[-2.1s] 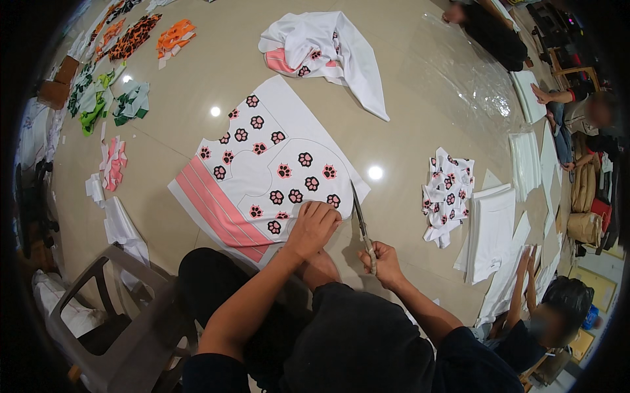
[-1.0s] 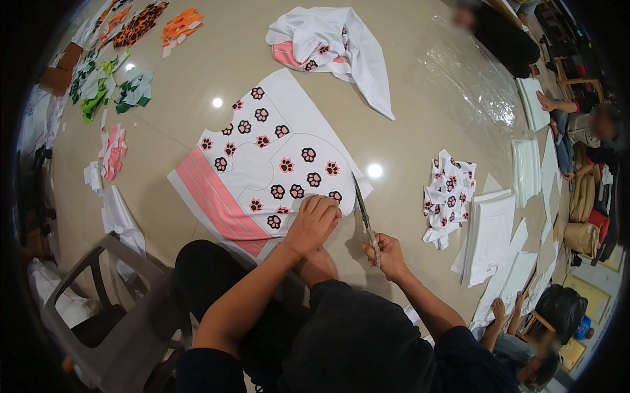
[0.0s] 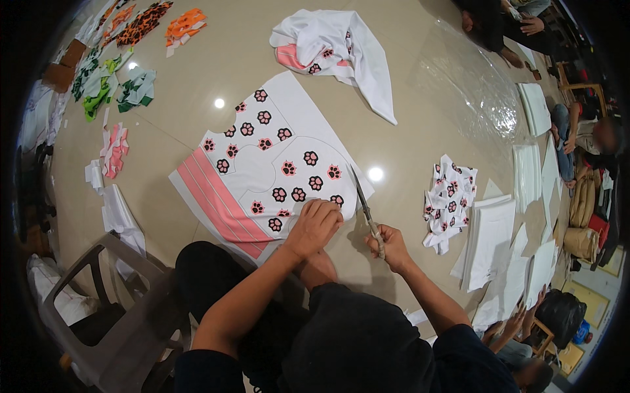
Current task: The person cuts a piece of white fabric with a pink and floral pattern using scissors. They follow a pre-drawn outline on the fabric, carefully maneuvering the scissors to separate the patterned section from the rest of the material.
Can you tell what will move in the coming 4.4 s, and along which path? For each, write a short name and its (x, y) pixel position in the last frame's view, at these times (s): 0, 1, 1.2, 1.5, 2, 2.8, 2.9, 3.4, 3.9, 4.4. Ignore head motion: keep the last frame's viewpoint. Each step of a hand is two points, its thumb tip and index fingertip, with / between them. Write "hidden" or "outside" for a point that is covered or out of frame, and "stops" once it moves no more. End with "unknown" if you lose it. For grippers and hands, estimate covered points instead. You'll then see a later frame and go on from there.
large metal scissors: (368, 213) (370, 207) (369, 208) (372, 208) (371, 203) (375, 204) (376, 204) (375, 207) (373, 206) (372, 202)
right hand: (364, 239)/(372, 241) (370, 234)/(376, 233) (370, 234)/(378, 235) (373, 235)/(380, 235) (373, 230)/(380, 229) (378, 229)/(389, 229) (380, 230)/(389, 230) (378, 233)/(388, 233) (375, 234)/(384, 235) (375, 228)/(385, 228)

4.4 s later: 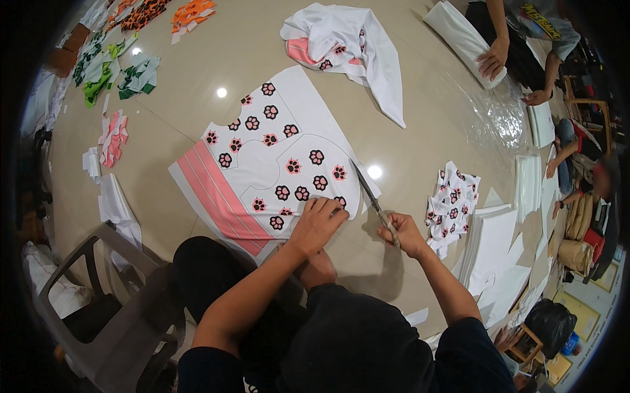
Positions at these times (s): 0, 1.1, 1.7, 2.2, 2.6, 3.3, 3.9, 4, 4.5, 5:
large metal scissors: (375, 204) (374, 196) (376, 193) (375, 192) (378, 191) (379, 187) (380, 187) (380, 187) (375, 181) (377, 180)
right hand: (377, 230)/(387, 231) (379, 223)/(389, 224) (379, 220)/(390, 219) (381, 219)/(391, 217) (386, 218)/(396, 215) (389, 212)/(398, 210) (389, 211)/(398, 210) (389, 212)/(398, 210) (384, 207)/(395, 204) (388, 206)/(396, 203)

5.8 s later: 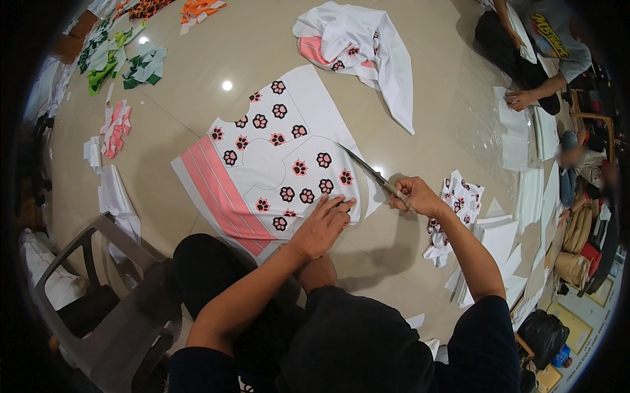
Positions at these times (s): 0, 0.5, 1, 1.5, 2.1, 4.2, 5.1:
large metal scissors: (378, 177) (379, 174) (376, 171) (375, 168) (373, 166) (369, 154) (367, 149)
right hand: (390, 204)/(399, 199) (394, 202)/(400, 197) (394, 198)/(402, 193) (391, 194)/(401, 191) (390, 191)/(399, 187) (393, 175)/(400, 171) (393, 168)/(402, 163)

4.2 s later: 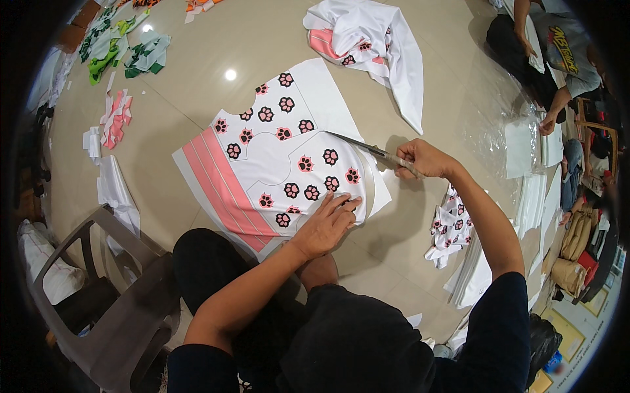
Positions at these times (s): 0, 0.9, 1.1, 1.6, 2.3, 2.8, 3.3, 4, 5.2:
large metal scissors: (376, 152) (374, 147) (373, 146) (374, 143) (375, 162) (353, 183) (337, 196) (331, 196) (357, 206)
right hand: (399, 175)/(407, 171) (400, 167)/(409, 163) (399, 166)/(408, 162) (401, 164)/(408, 158) (389, 188)/(397, 184) (357, 213)/(365, 213) (338, 224)/(344, 226) (328, 225)/(335, 228) (354, 235)/(365, 239)

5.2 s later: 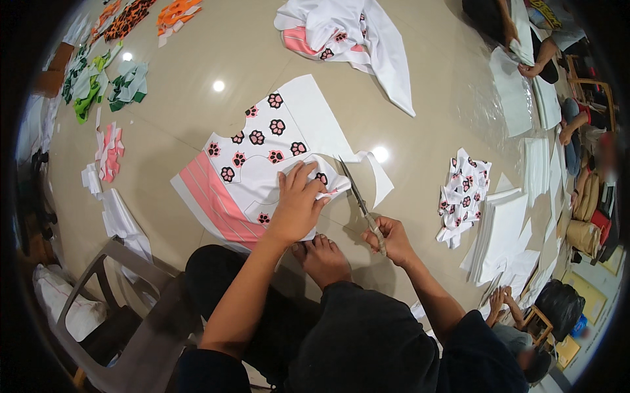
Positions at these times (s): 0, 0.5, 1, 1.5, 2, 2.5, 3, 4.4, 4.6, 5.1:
large metal scissors: (361, 205) (347, 204) (341, 196) (339, 195) (335, 195) (334, 196) (334, 194) (332, 194) stops
left hand: (324, 199)/(320, 191) (323, 201)/(318, 189) (313, 201)/(310, 191) (300, 180)/(294, 169) (294, 165)/(249, 134) unknown
right hand: (362, 234)/(373, 237) (349, 232)/(357, 234) (345, 224)/(352, 225) (340, 221)/(349, 223) (336, 222)/(342, 223) (335, 224)/(340, 224) (335, 225)/(341, 226) (333, 223)/(339, 225) (331, 220)/(337, 220) (330, 218)/(335, 219)

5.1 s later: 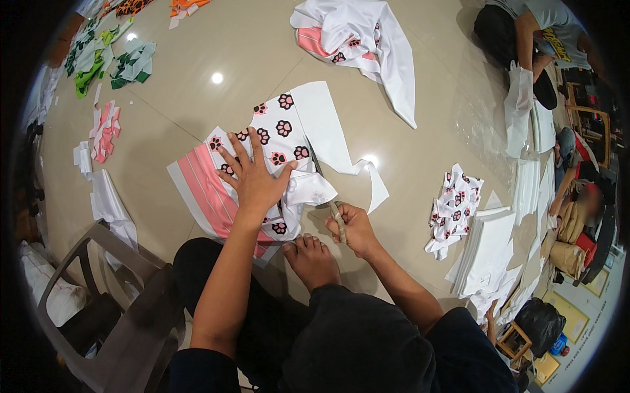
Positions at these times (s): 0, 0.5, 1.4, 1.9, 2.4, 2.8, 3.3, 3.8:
large metal scissors: (326, 192) (327, 191) (323, 184) (324, 184) (319, 174) (319, 174) (316, 166) (316, 166)
right hand: (324, 221)/(329, 222) (325, 222)/(330, 224) (321, 212)/(326, 214) (322, 214)/(328, 215) (316, 203)/(325, 205) (316, 203)/(326, 206) (312, 196)/(322, 200) (312, 195)/(321, 200)

